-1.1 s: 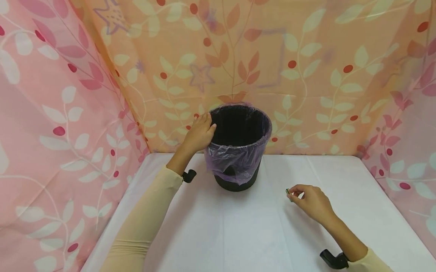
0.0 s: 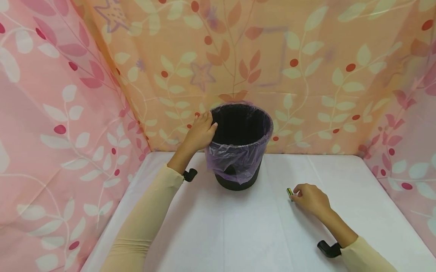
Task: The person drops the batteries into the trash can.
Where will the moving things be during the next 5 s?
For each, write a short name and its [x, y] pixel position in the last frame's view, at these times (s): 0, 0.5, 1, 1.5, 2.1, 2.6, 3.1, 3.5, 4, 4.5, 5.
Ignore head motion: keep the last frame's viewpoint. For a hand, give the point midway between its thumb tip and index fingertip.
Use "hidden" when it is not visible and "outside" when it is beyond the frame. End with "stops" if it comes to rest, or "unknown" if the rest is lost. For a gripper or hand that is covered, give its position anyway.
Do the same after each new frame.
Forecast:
small green battery: [290, 194] [289, 193] [288, 196] [288, 190] [288, 181] [288, 170] [289, 156] [286, 147] [276, 132] [265, 123] [257, 123]
right hand: [293, 199] [293, 200] [294, 202] [292, 196] [292, 185] [293, 174] [294, 161] [291, 152] [281, 136] [269, 126] [259, 122]

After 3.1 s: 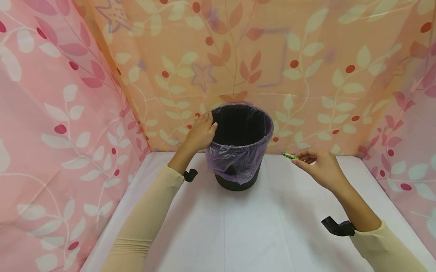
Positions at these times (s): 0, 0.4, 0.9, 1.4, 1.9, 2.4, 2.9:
small green battery: [290, 156] [287, 148] [277, 133] [265, 124] [257, 124] [251, 125] hidden
right hand: [294, 162] [292, 153] [281, 137] [270, 127] [260, 122] [251, 123] unknown

